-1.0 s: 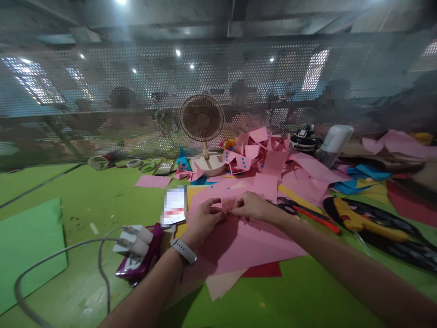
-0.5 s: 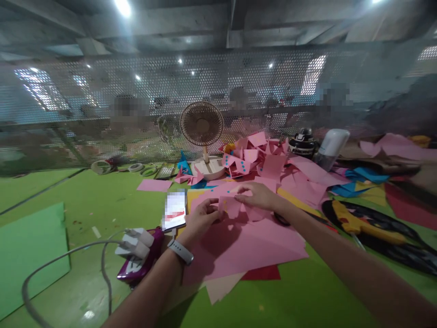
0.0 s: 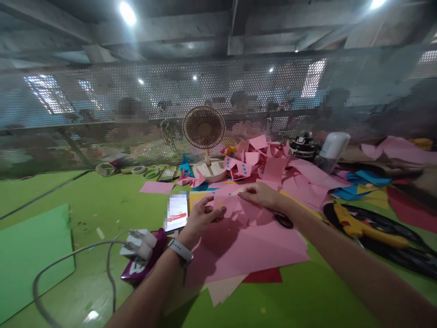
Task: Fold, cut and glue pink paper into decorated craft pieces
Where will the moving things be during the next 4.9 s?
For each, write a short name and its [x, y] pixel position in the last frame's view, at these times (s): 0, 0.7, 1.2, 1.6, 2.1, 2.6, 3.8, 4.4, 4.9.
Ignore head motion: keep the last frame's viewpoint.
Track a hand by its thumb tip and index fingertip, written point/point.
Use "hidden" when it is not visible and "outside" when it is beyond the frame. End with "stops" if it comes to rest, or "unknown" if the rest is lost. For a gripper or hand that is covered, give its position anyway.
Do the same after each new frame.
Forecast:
pink paper strip: [220, 204] [211, 203] [221, 204] [222, 203] [213, 201] [212, 199] [211, 200] [212, 200] [209, 198]
yellow hot glue gun: [357, 226] [357, 226] [357, 226] [357, 221] [358, 215] [283, 197] hidden hidden [337, 216]
left hand: [226, 208]/[218, 198] [235, 214]/[232, 215] [233, 212]/[233, 213] [236, 213]/[233, 214] [225, 208]/[227, 206] [224, 207]/[226, 206] [226, 207]/[224, 210] [226, 206]/[227, 207] [222, 203]/[221, 205]
right hand: [239, 196]/[244, 202] [226, 195]/[229, 200] [319, 173]/[315, 174] unknown

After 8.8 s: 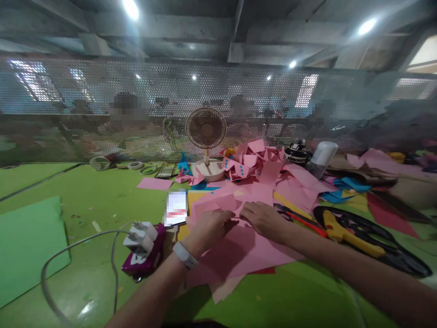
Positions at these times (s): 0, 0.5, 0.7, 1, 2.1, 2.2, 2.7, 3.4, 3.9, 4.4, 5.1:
black-handled scissors: [280, 210] [280, 210] [276, 213] [275, 214] [274, 237] [275, 238] [275, 241] stops
small yellow paper strip: hidden hidden [235, 209] [235, 209] [237, 221] [237, 222] [237, 227] [238, 228] stops
left hand: [236, 223]/[236, 223] [237, 211]/[237, 214] [237, 210]/[236, 215] [236, 210]/[237, 214] [240, 222]/[242, 224] [241, 225]/[243, 227] [242, 230]/[244, 231] [242, 232]/[243, 233] [241, 232]/[242, 234] [242, 234]/[241, 237] [243, 235]/[241, 238]
right hand: [244, 220]/[243, 219] [293, 221]/[294, 218] [282, 220]/[285, 217] [285, 222]/[286, 220] [281, 250]/[281, 245] [283, 252]/[284, 247] [285, 253]/[286, 251] [284, 253]/[286, 251] [283, 257]/[287, 251] [284, 260]/[287, 249] [284, 261]/[286, 251]

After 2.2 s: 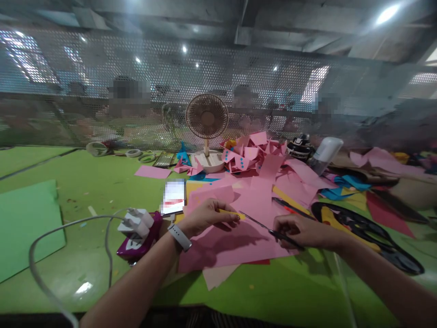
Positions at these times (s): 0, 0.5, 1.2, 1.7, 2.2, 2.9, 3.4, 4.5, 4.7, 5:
left hand: [238, 217]/[240, 219] [239, 222]/[240, 223] [238, 224]/[239, 225] stops
right hand: [278, 245]/[279, 240] [280, 246]/[281, 244] [279, 246]/[282, 244] [278, 250]/[282, 244] [278, 253]/[282, 242] [278, 254]/[282, 244] [276, 255]/[280, 244] [277, 251]/[283, 242] stops

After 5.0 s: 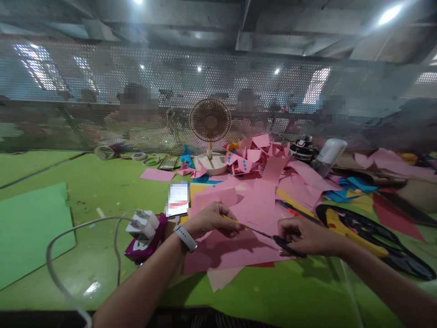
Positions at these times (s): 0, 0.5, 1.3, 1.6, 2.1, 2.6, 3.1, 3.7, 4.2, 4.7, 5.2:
black-handled scissors: [274, 238] [272, 237] [268, 214] [253, 200] [251, 201] [251, 203] [253, 202] [255, 217] [259, 207] [253, 215] [253, 215]
small yellow paper strip: [236, 223] [237, 225] [240, 219] [239, 211] [242, 211] [243, 220] [237, 217] [233, 210] [225, 206] stops
left hand: [241, 228]/[240, 228] [241, 230]/[241, 231] [242, 220]/[243, 224] [239, 208]/[242, 218] [243, 209]/[246, 218] [248, 222]/[249, 230] [243, 213]/[242, 218] [238, 206]/[239, 208] [228, 203]/[230, 208] stops
right hand: [281, 253]/[287, 245] [277, 254]/[283, 246] [267, 226]/[272, 225] [251, 209]/[252, 191] [248, 208]/[249, 189] [248, 212]/[247, 197] [251, 214]/[250, 200] [256, 227]/[260, 222] [261, 221]/[266, 220] [256, 228]/[262, 226] [255, 227]/[262, 226]

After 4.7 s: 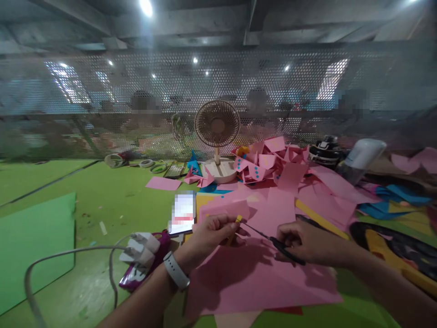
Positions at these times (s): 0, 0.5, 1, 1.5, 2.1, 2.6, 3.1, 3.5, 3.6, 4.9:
black-handled scissors: [271, 240] [276, 241] [278, 246] [277, 248] [278, 248] [278, 248] [276, 246] [276, 247] [276, 247] [303, 242]
left hand: [239, 224]/[244, 225] [240, 224]/[244, 228] [240, 226]/[244, 228] [241, 227]/[243, 229] [239, 226]/[241, 232] [239, 227]/[242, 232] [237, 222]/[242, 225] [237, 221]/[243, 224] [238, 222]/[243, 225] [245, 240]/[243, 249]
right hand: [277, 260]/[284, 255] [276, 260]/[284, 256] [275, 262]/[284, 256] [275, 262]/[285, 255] [276, 258]/[287, 254] [277, 257]/[288, 253] [276, 258]/[285, 254] [277, 258]/[287, 254] [276, 259]/[286, 255] [287, 241]/[293, 240]

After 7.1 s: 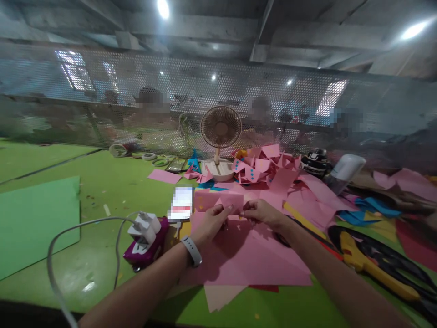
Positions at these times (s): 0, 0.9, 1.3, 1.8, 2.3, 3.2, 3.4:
left hand: [233, 207]/[230, 218] [241, 219]/[239, 214] [239, 217]/[237, 213] [240, 219]/[235, 214] [236, 220]/[236, 214] [230, 206]/[232, 212] [231, 206]/[234, 212]
right hand: [239, 214]/[243, 217] [237, 214]/[240, 216] [239, 214]/[241, 217] [240, 219]/[239, 217] [241, 219]/[241, 218] [245, 204]/[245, 204] [240, 206]/[241, 206]

